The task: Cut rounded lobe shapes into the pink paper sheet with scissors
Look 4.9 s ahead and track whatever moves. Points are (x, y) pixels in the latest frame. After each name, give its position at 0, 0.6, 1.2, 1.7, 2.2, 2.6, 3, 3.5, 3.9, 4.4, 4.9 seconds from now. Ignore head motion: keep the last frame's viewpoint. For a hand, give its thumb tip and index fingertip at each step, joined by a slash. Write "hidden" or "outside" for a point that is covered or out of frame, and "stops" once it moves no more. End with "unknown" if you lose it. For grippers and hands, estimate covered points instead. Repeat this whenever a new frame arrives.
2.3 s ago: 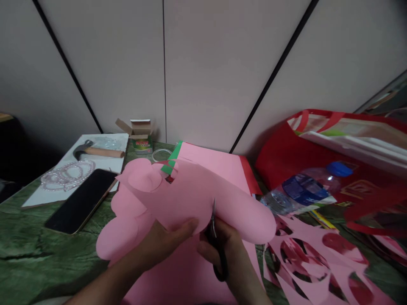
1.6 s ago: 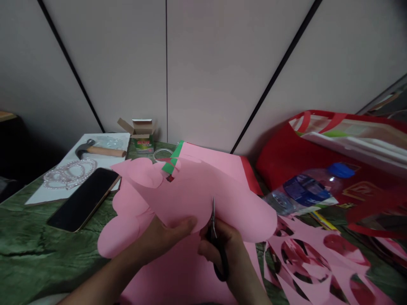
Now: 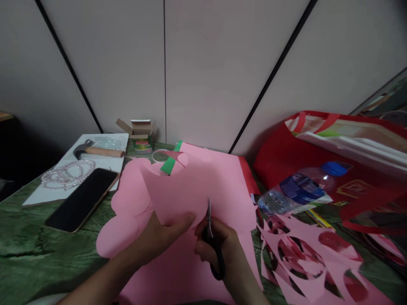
black-handled scissors: (210, 233) (212, 235) (212, 234) (213, 235) (214, 235) (213, 235) (203, 241) (209, 236) stops
left hand: (194, 211)/(192, 210) (197, 216)/(198, 210) (196, 216)/(198, 207) (193, 214)/(192, 203) (192, 213)/(189, 206) (190, 212)/(188, 206) (195, 214)/(194, 230) (199, 218)/(200, 227) (200, 219)/(202, 229) (200, 219)/(201, 219) (198, 219)/(200, 222)
right hand: (192, 244)/(199, 239) (193, 247)/(199, 234) (193, 246)/(202, 237) (195, 247)/(203, 240) (195, 246)/(201, 241) (197, 246)/(202, 244) (186, 250)/(192, 248) (190, 249)/(201, 239) (190, 253)/(200, 240) (191, 248)/(199, 239) (193, 247)/(202, 242)

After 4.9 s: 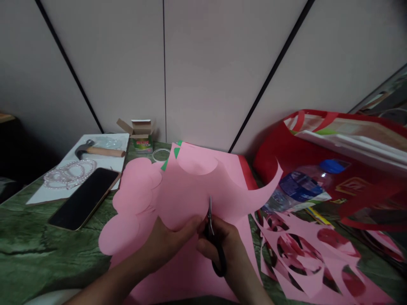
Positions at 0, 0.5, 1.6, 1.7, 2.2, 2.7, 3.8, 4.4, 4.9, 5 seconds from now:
left hand: (198, 216)/(200, 219) (196, 213)/(196, 214) (191, 209)/(186, 226) (192, 209)/(186, 226) (200, 215)/(196, 205) (199, 215)/(198, 209) (194, 213)/(190, 203) (198, 220)/(195, 203) (195, 216)/(189, 197) (195, 216)/(189, 198)
right hand: (193, 242)/(202, 238) (193, 244)/(203, 241) (193, 247)/(199, 245) (192, 248)/(197, 246) (193, 243)/(199, 236) (193, 244)/(201, 238) (193, 245)/(201, 242) (195, 243)/(203, 237) stops

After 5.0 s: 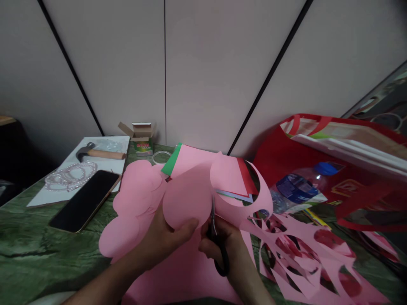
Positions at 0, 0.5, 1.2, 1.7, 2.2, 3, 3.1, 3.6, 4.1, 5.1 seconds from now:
pink paper piece with a rounded edge: (189, 199) (188, 197) (188, 204) (187, 202) (185, 200) (185, 206) stops
left hand: (195, 217)/(189, 199) (191, 212)/(189, 210) (201, 218)/(196, 208) (197, 216)/(192, 204) (192, 209)/(189, 223) (199, 219)/(197, 211) (197, 218)/(194, 213) (195, 214)/(193, 215) (199, 217)/(195, 217) (196, 217)/(191, 217)
right hand: (196, 246)/(204, 238) (197, 247)/(203, 240) (193, 249)/(197, 231) (195, 248)/(202, 237) (196, 246)/(201, 241) (192, 247)/(202, 241) (192, 248)/(203, 241) (195, 248)/(202, 244) (189, 250)/(199, 241) (191, 249)/(202, 242)

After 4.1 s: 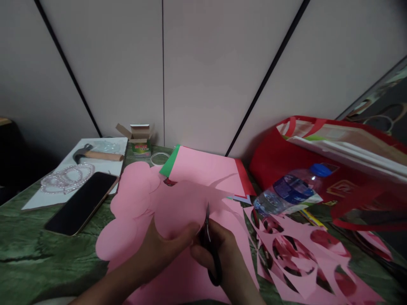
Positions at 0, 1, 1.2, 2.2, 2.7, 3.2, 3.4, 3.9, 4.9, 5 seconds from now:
left hand: (196, 219)/(193, 219) (193, 219)/(188, 219) (194, 218)/(189, 218) (197, 219)/(198, 232) (199, 221)/(201, 235) (197, 220)/(197, 218) (195, 219)/(191, 212) (194, 218)/(191, 213) (187, 213)/(184, 211) (185, 210)/(181, 211)
right hand: (187, 253)/(197, 243) (189, 252)/(200, 245) (190, 250)/(200, 245) (186, 254)/(197, 241) (188, 253)/(200, 243) (191, 250)/(202, 245) stops

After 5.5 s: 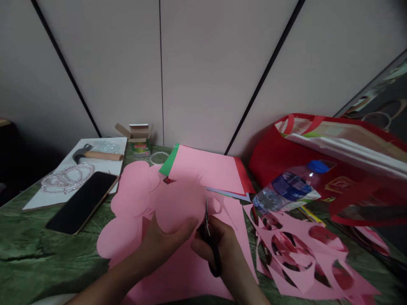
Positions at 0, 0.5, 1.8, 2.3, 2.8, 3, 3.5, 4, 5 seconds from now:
left hand: (194, 213)/(183, 211) (193, 213)/(186, 213) (193, 215)/(189, 212) (188, 212)/(185, 206) (184, 210)/(183, 209) (186, 210)/(180, 208) (187, 211)/(175, 204) (187, 209)/(180, 203) (189, 215)/(187, 203)

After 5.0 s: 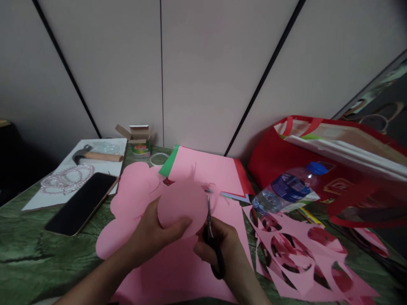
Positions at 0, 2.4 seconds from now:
black-handled scissors: (210, 233) (251, 213)
large pink paper sheet: (182, 256) (195, 238)
left hand: (189, 217)/(187, 204) (184, 194)/(183, 197)
right hand: (191, 248)/(199, 240) (240, 205)/(246, 196)

